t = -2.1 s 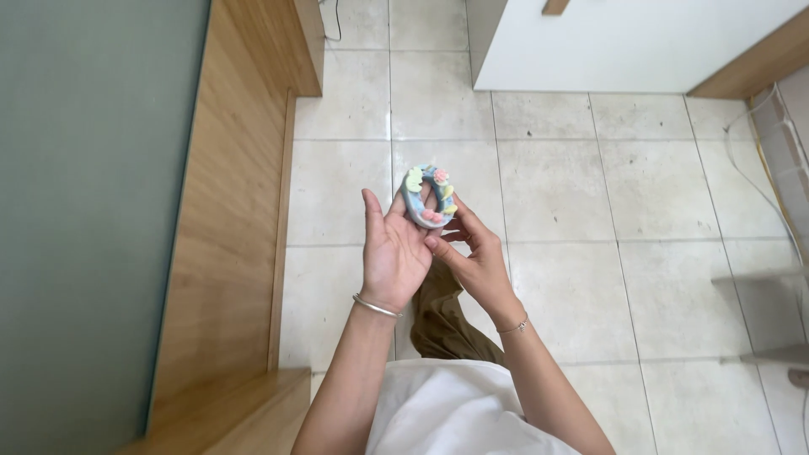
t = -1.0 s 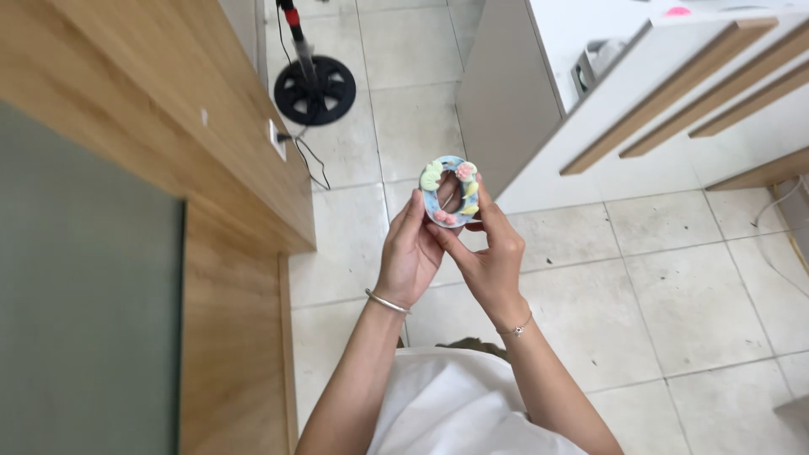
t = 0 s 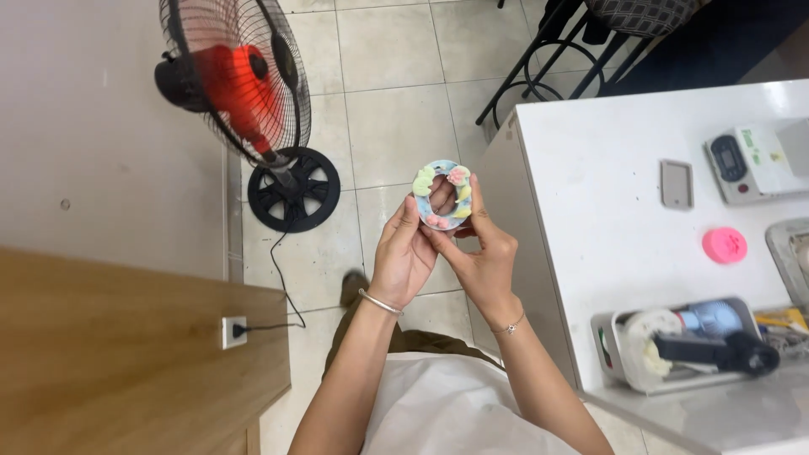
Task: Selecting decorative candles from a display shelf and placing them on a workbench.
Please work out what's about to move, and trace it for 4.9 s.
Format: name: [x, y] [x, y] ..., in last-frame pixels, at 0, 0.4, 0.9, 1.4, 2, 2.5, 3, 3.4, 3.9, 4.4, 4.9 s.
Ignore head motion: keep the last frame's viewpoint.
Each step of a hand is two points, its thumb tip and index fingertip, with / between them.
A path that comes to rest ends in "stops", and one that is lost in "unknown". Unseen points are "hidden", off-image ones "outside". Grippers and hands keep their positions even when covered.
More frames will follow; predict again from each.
blue floral ring candle: [442, 195] outside outside outside outside outside outside outside outside outside outside
left hand: [405, 197]/[441, 176] outside outside outside outside outside outside outside outside outside outside
right hand: [426, 230]/[471, 174] [414, 36]/outside outside outside outside outside outside outside outside outside outside

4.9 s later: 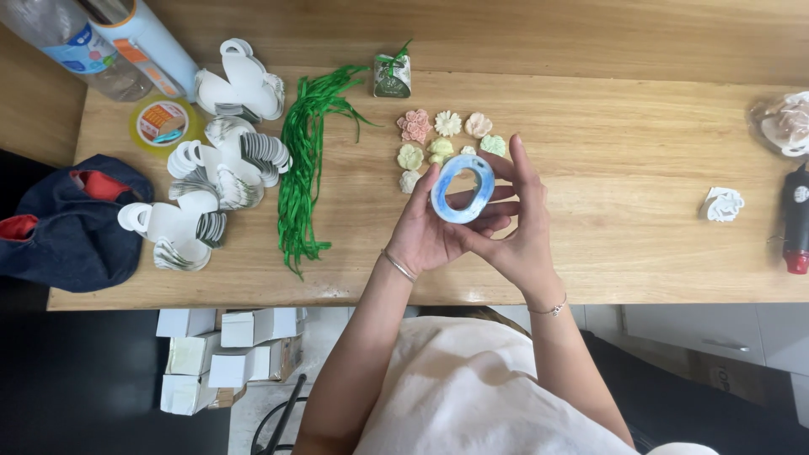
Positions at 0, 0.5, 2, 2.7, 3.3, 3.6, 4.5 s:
blue floral ring candle: [463, 188] [488, 168] [495, 180] [493, 183] [439, 186] stops
left hand: [425, 162]/[501, 178] [449, 148]/[516, 166] [494, 191]/[485, 159] [443, 204]/[446, 195] [378, 281]/[378, 276] [399, 273]/[399, 269] [414, 314]/[410, 310]
right hand: [451, 229]/[519, 138] [477, 212]/[527, 125] [485, 217]/[506, 158] [476, 217]/[495, 167] [432, 212]/[443, 171] [430, 212]/[442, 167] [461, 228]/[466, 205]

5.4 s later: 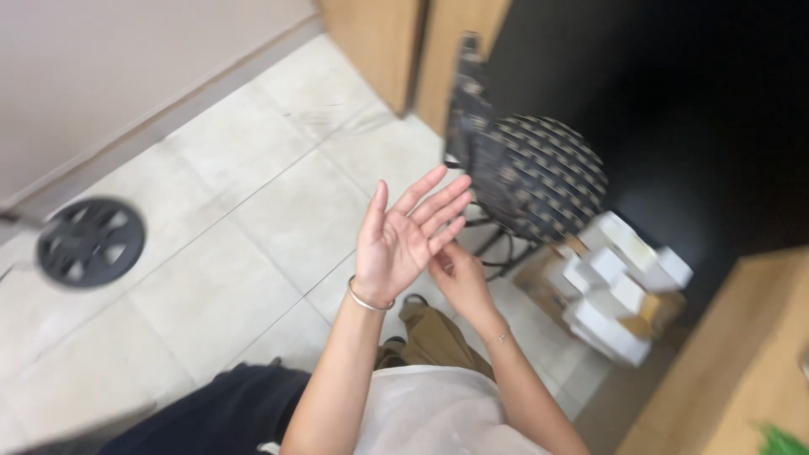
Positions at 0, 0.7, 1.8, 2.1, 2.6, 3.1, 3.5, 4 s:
left hand: [378, 182]/[444, 169] [208, 175]/[154, 185] outside outside outside outside outside unknown
right hand: [429, 261]/[428, 248] [259, 134]/[250, 122] outside outside outside outside outside unknown

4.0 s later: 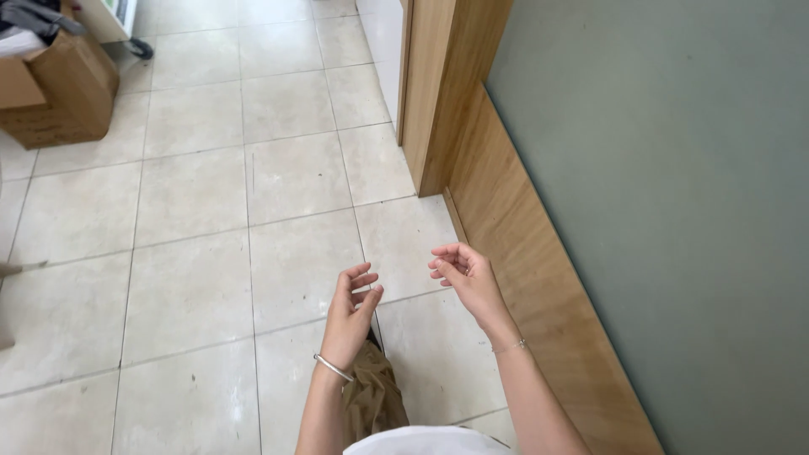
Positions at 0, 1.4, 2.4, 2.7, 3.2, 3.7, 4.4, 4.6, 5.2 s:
left hand: [380, 288]/[369, 267] outside outside outside outside outside outside outside outside
right hand: [439, 260]/[434, 256] outside outside outside outside outside outside outside outside

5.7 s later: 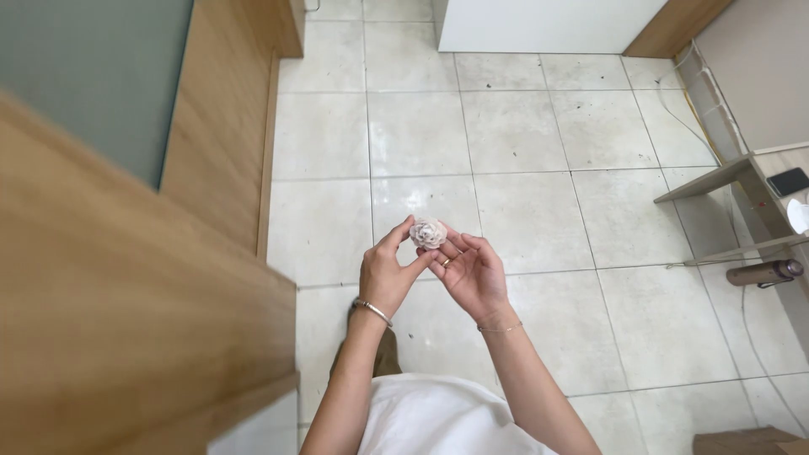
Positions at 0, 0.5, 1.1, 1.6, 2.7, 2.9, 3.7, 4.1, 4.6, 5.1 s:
white and mauve rose candle: [427, 234] [406, 34] outside outside outside outside outside outside outside outside
left hand: [433, 254]/[410, 215] [406, 51]/[393, 24] outside outside outside outside outside outside outside outside
right hand: [465, 236]/[433, 225] [438, 39]/[414, 35] outside outside outside outside outside outside outside outside

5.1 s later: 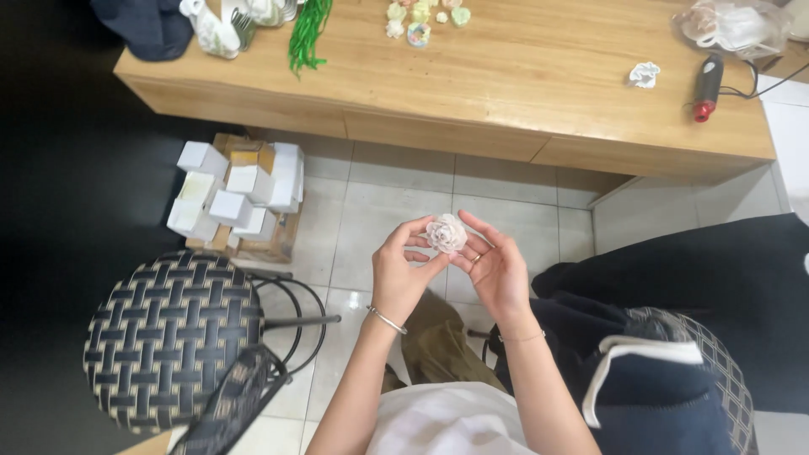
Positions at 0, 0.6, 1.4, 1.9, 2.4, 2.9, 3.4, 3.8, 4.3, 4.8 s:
white and mauve rose candle: [445, 234] [462, 56] [461, 18] [442, 24] [440, 26] [441, 22] [441, 22] [441, 22] hidden hidden
left hand: [448, 254]/[432, 218] [464, 77]/[452, 49] [449, 37]/[445, 2] [425, 79]/[417, 72] [448, 91]/[435, 93] [433, 89]/[407, 80] [403, 126]/[380, 129] [371, 294]/[362, 301] outside outside
right hand: [497, 229]/[463, 213] [501, 58]/[474, 57] [452, 31]/[462, 23] [438, 35]/[447, 26] [433, 39]/[439, 25] [435, 55]/[436, 46] [366, 91]/[361, 87] [362, 262]/[354, 263] outside outside

